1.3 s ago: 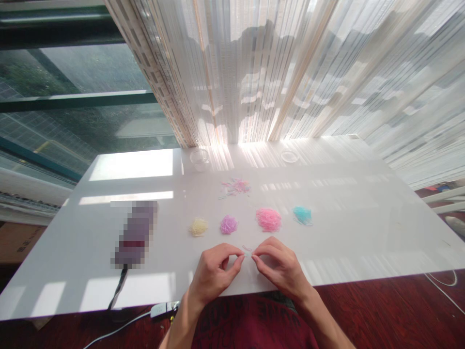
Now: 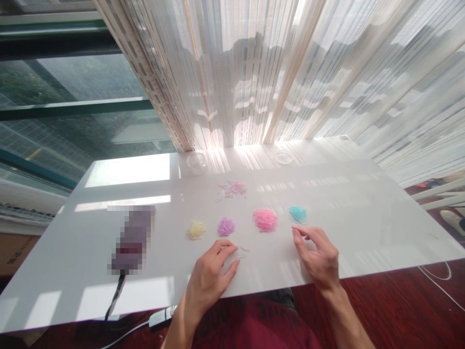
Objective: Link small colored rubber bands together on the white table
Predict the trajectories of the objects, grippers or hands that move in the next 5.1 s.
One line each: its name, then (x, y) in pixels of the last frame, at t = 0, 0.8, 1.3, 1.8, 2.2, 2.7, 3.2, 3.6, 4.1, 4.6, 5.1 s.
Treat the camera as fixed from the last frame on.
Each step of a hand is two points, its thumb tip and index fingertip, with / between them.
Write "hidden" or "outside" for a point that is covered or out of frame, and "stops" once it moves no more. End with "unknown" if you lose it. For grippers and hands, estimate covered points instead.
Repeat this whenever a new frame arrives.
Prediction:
yellow rubber band: hidden hidden hidden hidden hidden hidden hidden hidden (240, 262) (203, 242) (189, 231)
left hand: (234, 257)/(238, 249) (236, 256)/(239, 258) (235, 258)/(238, 258) (231, 255)/(233, 255) (236, 259)/(239, 259) (236, 260)/(239, 259) (238, 261)/(240, 262) (240, 262)/(242, 259) (236, 264)/(238, 266) (200, 247)/(202, 246) (183, 239)/(184, 236)
right hand: (296, 232)/(292, 230) (249, 256)/(245, 257) (251, 256)/(245, 257) (250, 257)/(244, 258) (248, 258)/(243, 257) (249, 259)/(244, 258) stops

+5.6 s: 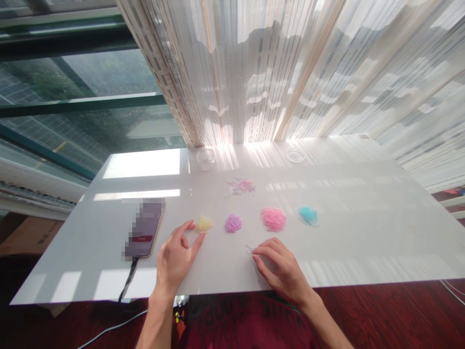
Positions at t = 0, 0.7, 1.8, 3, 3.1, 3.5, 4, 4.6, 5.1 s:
turquoise rubber band: hidden hidden hidden hidden hidden hidden (260, 251) (314, 216) (320, 218)
left hand: (201, 233)/(192, 224) (204, 236)/(203, 230) (245, 253)/(249, 255) (249, 255)/(251, 256) (249, 255)/(250, 256) (247, 254)/(250, 258) (248, 254)/(249, 251) (242, 247)/(244, 250) (245, 248)/(246, 250)
right hand: (257, 255)/(252, 257) (262, 254)/(253, 251) (258, 254)/(253, 253) (260, 254)/(255, 254) (260, 254)/(256, 255) (260, 255)/(255, 257) (267, 252)/(263, 254) (315, 216)/(314, 217) (326, 222)/(321, 218)

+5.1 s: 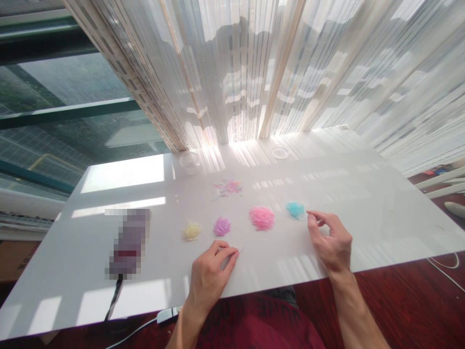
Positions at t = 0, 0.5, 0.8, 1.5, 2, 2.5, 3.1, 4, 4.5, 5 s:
right hand: (310, 216)/(306, 213) (245, 254)/(240, 248) (242, 253)/(237, 254) (244, 252)/(240, 255) (244, 252)/(240, 255) (244, 252)/(239, 254) (244, 252)/(239, 255) (242, 256)/(240, 258) stops

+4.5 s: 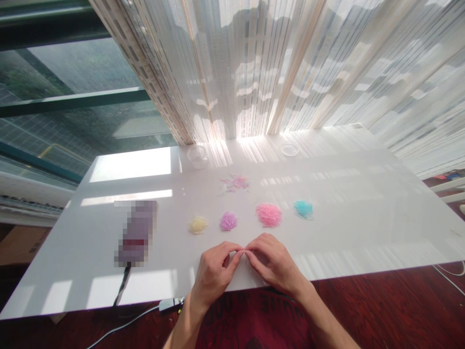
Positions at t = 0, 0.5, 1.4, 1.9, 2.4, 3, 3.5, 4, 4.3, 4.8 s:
left hand: (241, 253)/(242, 253) (241, 253)/(242, 254) (237, 249)/(238, 252) (237, 249)/(238, 252) (235, 248)/(238, 243) (235, 249)/(239, 247) (236, 250)/(239, 248) (235, 250)/(239, 247) (231, 249)/(236, 247) (227, 246)/(232, 243)
right hand: (247, 252)/(246, 255) (247, 252)/(247, 256) (250, 249)/(247, 253) (251, 248)/(248, 252) (281, 221)/(279, 221) (285, 219)/(281, 219) (276, 217)/(273, 214) (273, 218)/(270, 217) (238, 225)/(233, 225) (237, 227)/(234, 224)

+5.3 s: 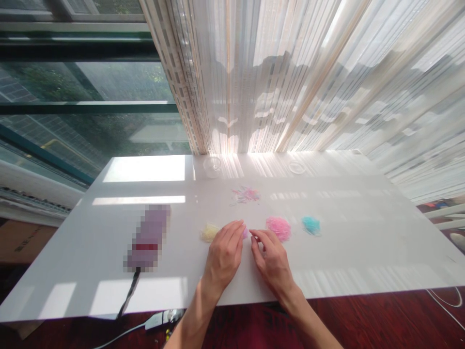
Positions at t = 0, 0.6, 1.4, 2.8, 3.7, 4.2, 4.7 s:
left hand: (240, 236)/(249, 225) (244, 238)/(252, 227) (245, 241)/(253, 230) (253, 197)/(254, 199) (255, 190)/(253, 193) (247, 191)/(247, 193) (244, 191)/(244, 192)
right hand: (256, 239)/(248, 231) (281, 247)/(275, 242) (285, 241)/(282, 241) (291, 243)/(289, 248) stops

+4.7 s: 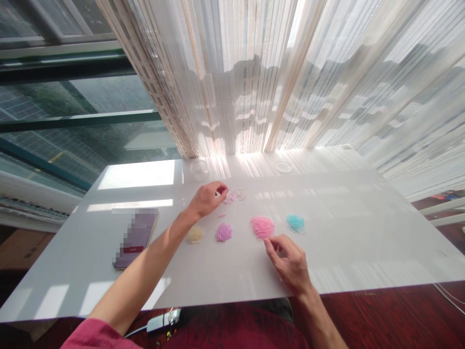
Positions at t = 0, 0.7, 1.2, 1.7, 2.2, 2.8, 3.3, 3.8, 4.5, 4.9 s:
small clump of pink and purple rubber bands: (227, 191) (247, 245) (241, 252) stops
pink rubber band: hidden hidden hidden hidden hidden hidden (240, 229) (252, 258) (246, 257) (252, 256)
left hand: (226, 192)/(227, 193) (245, 248)/(246, 250) (237, 251)/(239, 246) (219, 212)/(222, 215) (227, 210)/(228, 213) (229, 209)/(223, 210) (235, 228)/(235, 231) (251, 262)/(253, 259) (240, 259)/(241, 259) (238, 260)/(237, 258)
right hand: (268, 241)/(265, 245) (268, 242)/(265, 247) (261, 254)/(256, 248) (258, 266)/(251, 258) (247, 273)/(239, 260) (257, 268)/(249, 265) (257, 259)/(251, 261) (255, 259)/(253, 266) (250, 260)/(249, 260) (256, 257)/(254, 255)

